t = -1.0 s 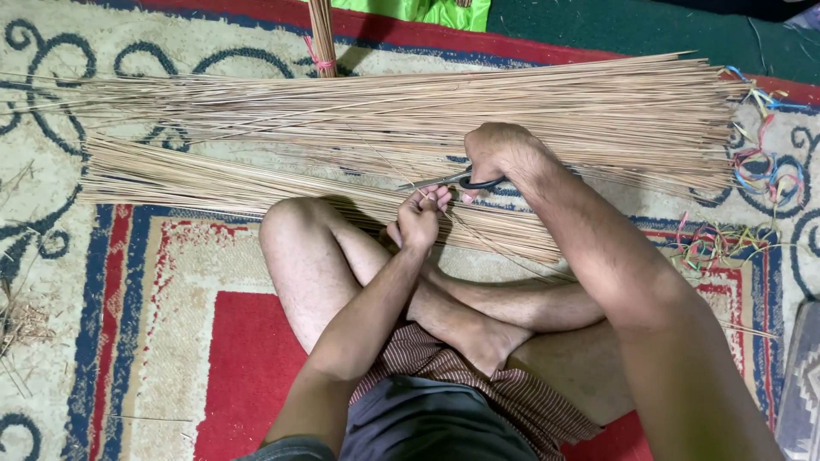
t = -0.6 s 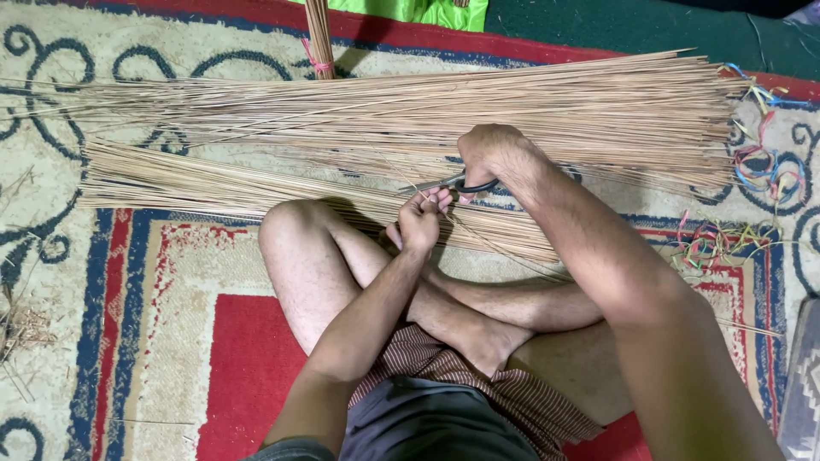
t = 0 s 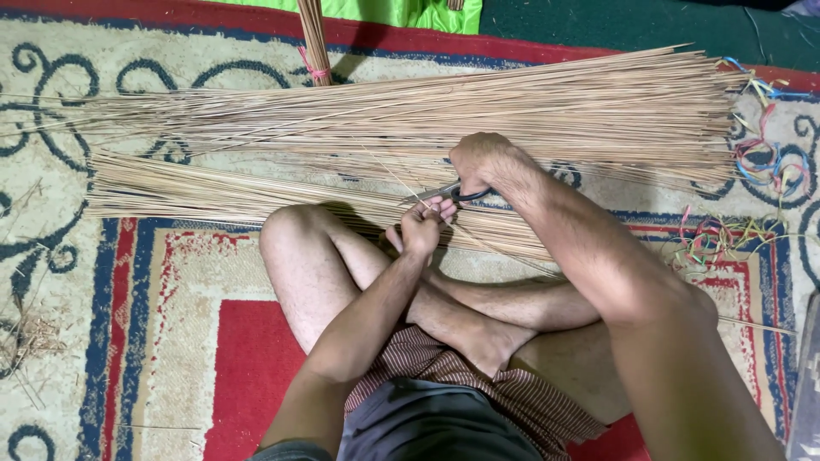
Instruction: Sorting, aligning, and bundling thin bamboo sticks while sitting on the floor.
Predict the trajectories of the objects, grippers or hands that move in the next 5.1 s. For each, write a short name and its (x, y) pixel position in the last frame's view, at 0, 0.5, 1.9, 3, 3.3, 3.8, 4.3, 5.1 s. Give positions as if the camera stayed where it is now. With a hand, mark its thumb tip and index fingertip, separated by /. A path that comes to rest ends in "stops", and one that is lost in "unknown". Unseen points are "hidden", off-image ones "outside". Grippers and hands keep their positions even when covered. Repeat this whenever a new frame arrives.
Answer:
black-handled scissors: (454, 191) (462, 172) (558, 191) stops
single thin bamboo stick: (548, 271) (552, 269) (569, 253) (598, 239) (572, 223) (542, 230) (491, 214) (458, 213)
left hand: (432, 205)/(438, 196) (430, 205)/(437, 197) (386, 180)/(390, 169) (441, 215)/(448, 213) (417, 196)/(425, 189) (437, 221)/(443, 216) (447, 223)/(447, 218) (450, 221)/(446, 212)
right hand: (469, 200)/(475, 178) (479, 193)/(490, 173) (501, 234)/(491, 236) (473, 216)/(472, 216) (515, 211)/(515, 208) (479, 225)/(477, 221) (507, 224)/(505, 221) (497, 225)/(493, 221)

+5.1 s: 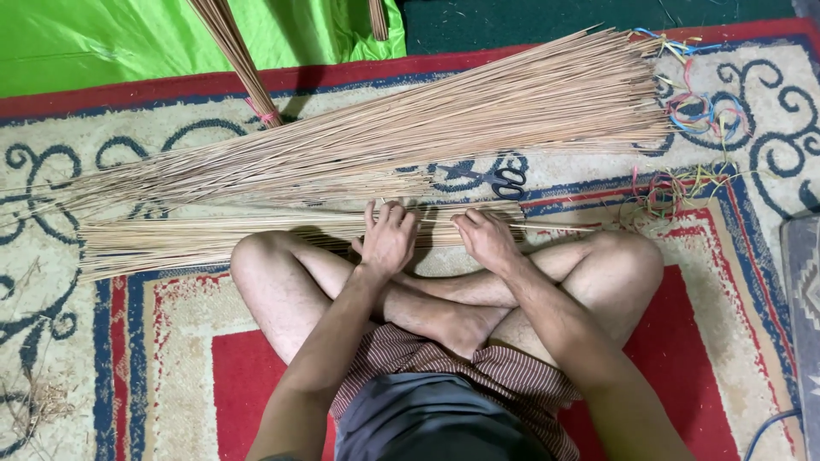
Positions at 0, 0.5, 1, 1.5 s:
single thin bamboo stick: (420, 220) (373, 210) (338, 207) (335, 214)
left hand: (413, 229)/(408, 221) (388, 222)/(389, 214) (389, 211)/(389, 209) (397, 214)/(395, 216)
right hand: (460, 225)/(457, 222) (469, 219)/(469, 217) (492, 214)/(486, 210) (513, 208)/(508, 203)

